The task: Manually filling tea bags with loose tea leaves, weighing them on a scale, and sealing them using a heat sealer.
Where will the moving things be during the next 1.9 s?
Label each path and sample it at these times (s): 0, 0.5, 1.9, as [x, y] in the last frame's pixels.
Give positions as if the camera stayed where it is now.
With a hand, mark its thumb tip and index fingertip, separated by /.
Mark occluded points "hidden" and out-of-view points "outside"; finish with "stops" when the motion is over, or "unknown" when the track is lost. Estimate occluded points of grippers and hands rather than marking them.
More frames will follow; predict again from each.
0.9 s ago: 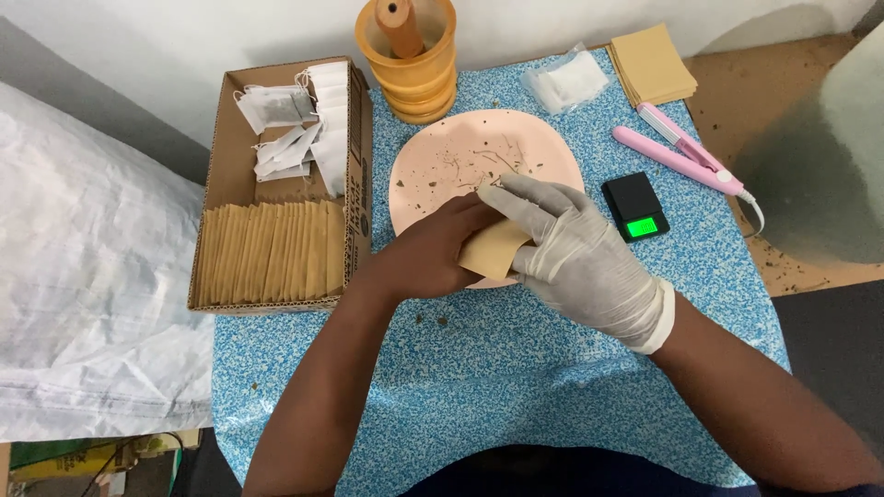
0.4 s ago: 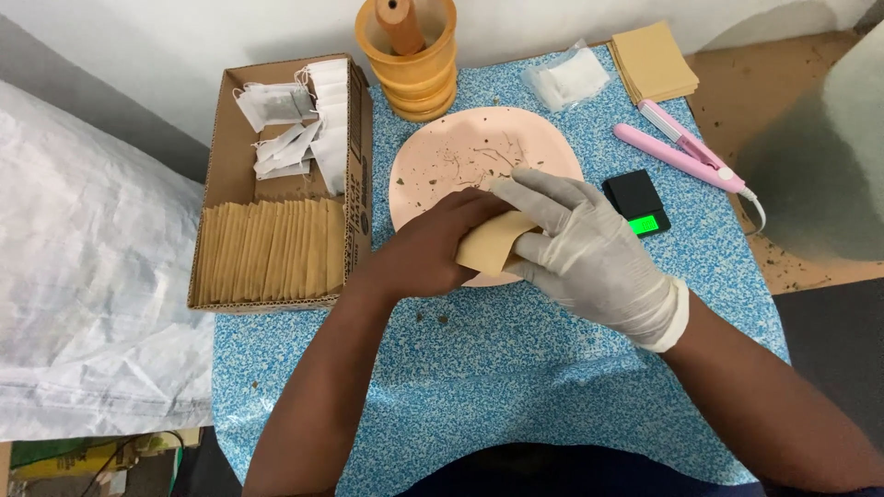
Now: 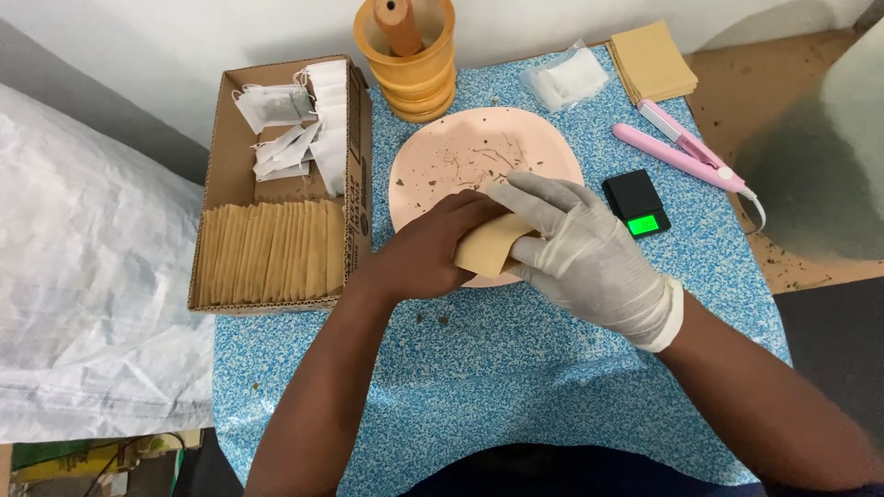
small brown paper envelope: [490, 246] [487, 248] [498, 227]
left hand: [478, 272]/[516, 212] [489, 275]/[517, 213] [483, 220]/[480, 218]
right hand: [495, 263]/[516, 250] [486, 271]/[503, 256] [530, 203]/[539, 160]

